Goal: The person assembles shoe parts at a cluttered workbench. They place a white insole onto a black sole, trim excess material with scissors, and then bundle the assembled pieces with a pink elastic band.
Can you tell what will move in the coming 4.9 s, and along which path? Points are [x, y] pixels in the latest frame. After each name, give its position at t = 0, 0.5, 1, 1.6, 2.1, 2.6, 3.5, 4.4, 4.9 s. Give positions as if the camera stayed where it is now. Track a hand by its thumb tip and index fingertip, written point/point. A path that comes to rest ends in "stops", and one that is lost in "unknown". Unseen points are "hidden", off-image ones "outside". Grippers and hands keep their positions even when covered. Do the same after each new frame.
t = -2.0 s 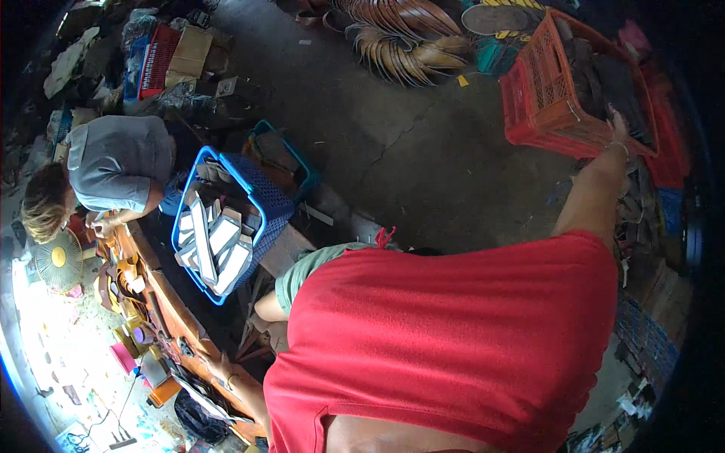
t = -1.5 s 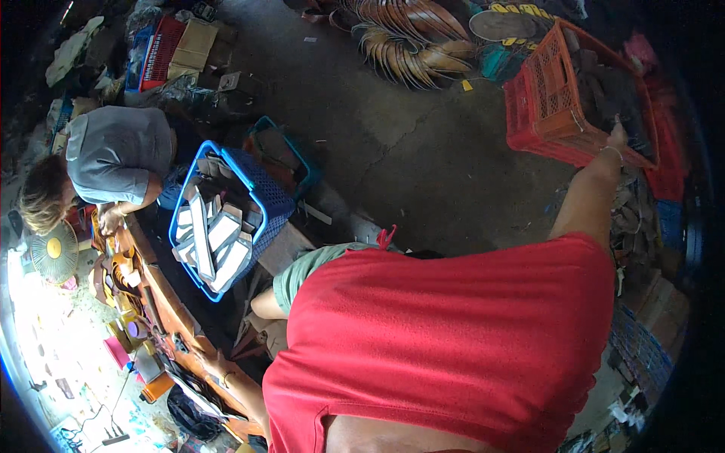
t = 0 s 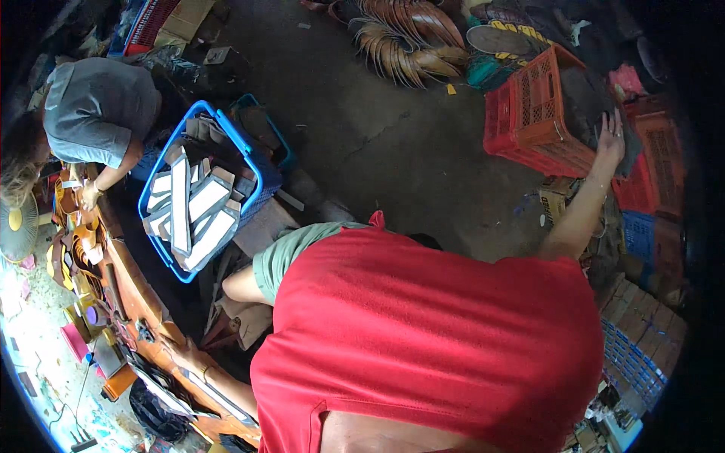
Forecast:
bundle of dark gray curved pieces: [591, 111] [576, 108] [575, 101] outside [97, 135] [103, 251] [112, 345] [116, 344] [127, 322]
dark gray tie strap: hidden hidden hidden hidden [65, 176] [104, 266] [97, 350] [108, 345] [113, 322]
right hand: [622, 127]/[619, 119] [588, 123]/[605, 107] [582, 112]/[607, 128] unknown

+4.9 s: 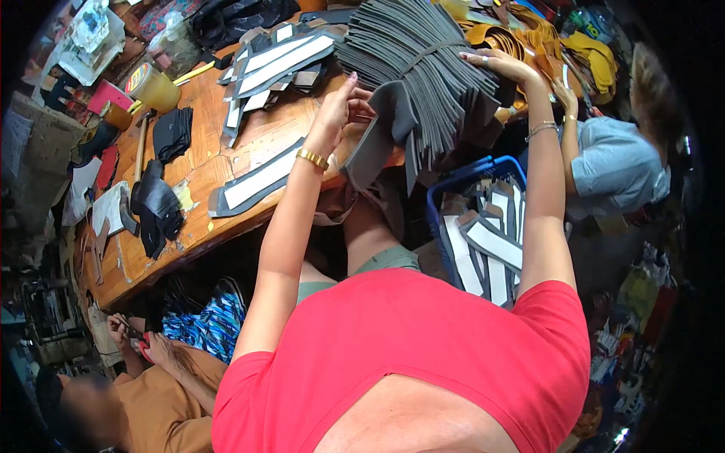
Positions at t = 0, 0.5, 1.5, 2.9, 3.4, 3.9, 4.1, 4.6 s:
bundle of dark gray curved pieces: [419, 77] [445, 62] [482, 149] [432, 91] [429, 97] [437, 98] [431, 99] [431, 92]
beige pattern card: hidden hidden hidden [470, 66] [469, 65] [487, 69] stops
dark gray tie strap: [428, 53] [449, 41] [490, 175] [436, 83] [434, 81] [460, 63] [468, 58] [477, 56]
left hand: [353, 78]/[373, 95] [405, 72]/[395, 60] [372, 64]/[374, 49] [409, 120]/[416, 76] [391, 125]/[399, 93] [429, 57]/[421, 32] [463, 59]/[462, 44] [475, 47]/[474, 41]
right hand: [467, 60]/[470, 58] [504, 60]/[499, 39] [542, 192]/[537, 161] [484, 109]/[484, 94] [474, 63]/[477, 59] [495, 60]/[495, 61] [481, 60]/[481, 60] [494, 60]/[494, 60]

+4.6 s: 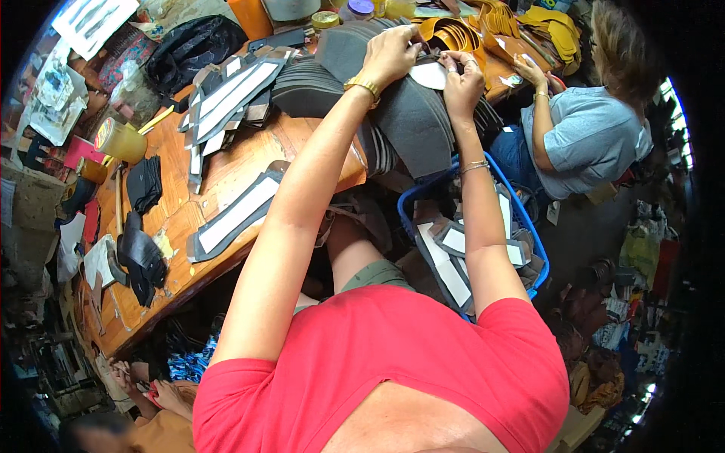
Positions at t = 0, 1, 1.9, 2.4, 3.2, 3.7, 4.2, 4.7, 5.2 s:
bundle of dark gray curved pieces: [385, 102] [386, 92] [382, 88] [378, 90] [368, 87] [369, 86] [370, 84] [380, 84] [371, 83]
beige pattern card: [426, 74] [409, 50] [416, 54] [416, 60] [421, 66] [417, 62] [413, 55] [477, 60] [425, 30]
dark gray tie strap: [427, 55] [403, 44] [411, 43] [406, 45] [350, 70] [376, 46] [372, 42] [375, 45] [391, 47]
left hand: [423, 46]/[421, 40] [371, 6]/[374, 8] [399, 45]/[391, 26] [390, 48]/[388, 48] [333, 49]/[330, 43] [378, 53]/[377, 47] [375, 49]/[366, 43] [370, 48]/[361, 41] [406, 45]/[406, 41]
right hand: [446, 56]/[446, 56] [429, 50]/[432, 47] [449, 70]/[434, 53] [441, 67]/[432, 56] [457, 91]/[444, 72] [450, 81]/[430, 57] [448, 80]/[438, 65] [493, 77]/[477, 68] [433, 48]/[428, 42]

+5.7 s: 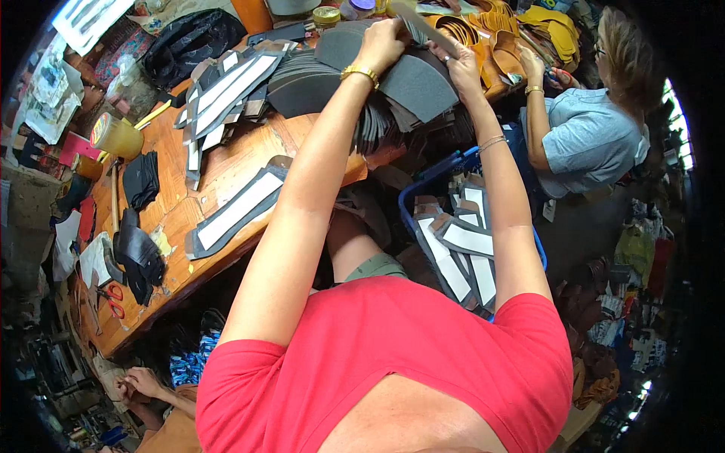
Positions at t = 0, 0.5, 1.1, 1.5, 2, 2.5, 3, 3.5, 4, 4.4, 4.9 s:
bundle of dark gray curved pieces: [376, 82] [377, 82] [373, 81] [376, 81] [373, 80] [373, 80] [368, 84] [353, 96] stops
beige pattern card: [425, 28] [440, 21] [434, 17] [413, 15] [423, 26] [461, 31] [427, 39] hidden hidden hidden hidden
dark gray tie strap: [410, 48] [418, 45] [417, 43] [386, 34] [329, 54] [315, 74] stops
left hand: [407, 37]/[406, 32] [408, 41]/[408, 36] [406, 40]/[404, 40] [369, 20]/[375, 16] [296, 18]/[307, 21] [355, 83]/[308, 77] [365, 96]/[329, 70] [298, 197]/[282, 162] [247, 225]/[236, 204] [248, 221]/[240, 201] [258, 214]/[240, 190]
right hand: [432, 46]/[429, 42] [439, 43]/[441, 35] [432, 34]/[428, 30] [424, 42]/[425, 36] [426, 43]/[417, 43] [454, 48]/[449, 49] [435, 56]/[431, 49] [368, 24]/outside [372, 92]/[391, 62] [380, 81]/[384, 64] [430, 40]/[438, 37]

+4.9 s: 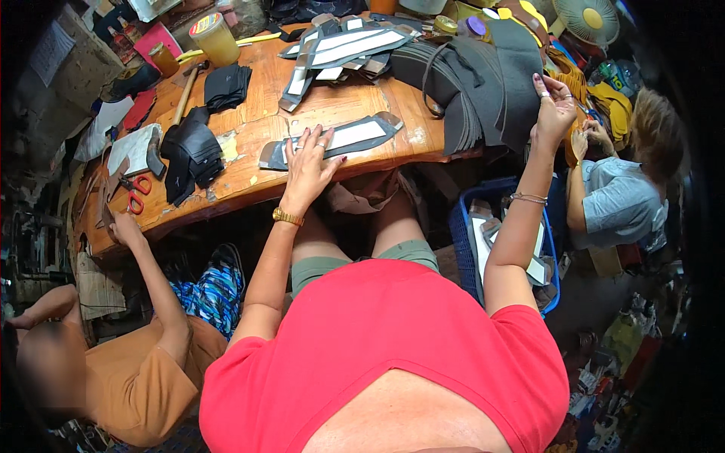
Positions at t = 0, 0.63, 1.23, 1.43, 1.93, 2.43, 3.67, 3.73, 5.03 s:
curved gray-brown leather piece: [519, 79] [361, 113] [354, 124] [334, 132] [319, 127] [359, 62] [339, 72] [318, 102] [365, 136]
curved gray-brown leather piece: hidden hidden [300, 155] [300, 155] [315, 153] [313, 131] [319, 142] [315, 146] hidden
left hand: [340, 158]/[332, 130] [361, 112]/[367, 101] [236, 132]/[219, 120] [270, 141]/[247, 124] [298, 158]/[247, 127] [254, 145]/[250, 138] [270, 156]/[269, 145] [272, 156]/[271, 145] [336, 182]/[331, 150]
right hand: [534, 76]/[540, 76] [388, 143]/[390, 130] [349, 156]/[337, 145] [347, 167]/[338, 150] [352, 128]/[338, 105] [397, 84]/[393, 50] [383, 102]/[369, 62] [361, 121]/[341, 85] [391, 119]/[351, 103]

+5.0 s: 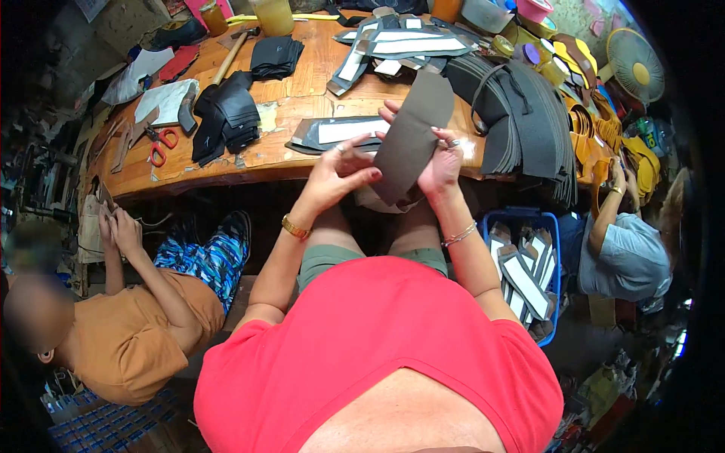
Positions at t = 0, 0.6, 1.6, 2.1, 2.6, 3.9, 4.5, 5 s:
curved gray-brown leather piece: [410, 136] [363, 126] [367, 129] [374, 129] [387, 140] hidden hidden hidden
gray leather piece with white strip: [419, 45] [419, 45] [406, 46] [408, 51] [372, 112] [379, 109] stops
left hand: [373, 175]/[372, 142] [305, 122]/[303, 106] [332, 147]/[322, 115] [336, 154]/[332, 114] [326, 154]/[313, 89] [337, 159]/[328, 119] stops
right hand: [441, 125]/[404, 100] [416, 119]/[431, 102] [422, 59]/[409, 37] [423, 43]/[415, 34] [364, 107]/[349, 101] [491, 7]/[493, 10] [484, 54]/[485, 56] [483, 57]/[482, 51]

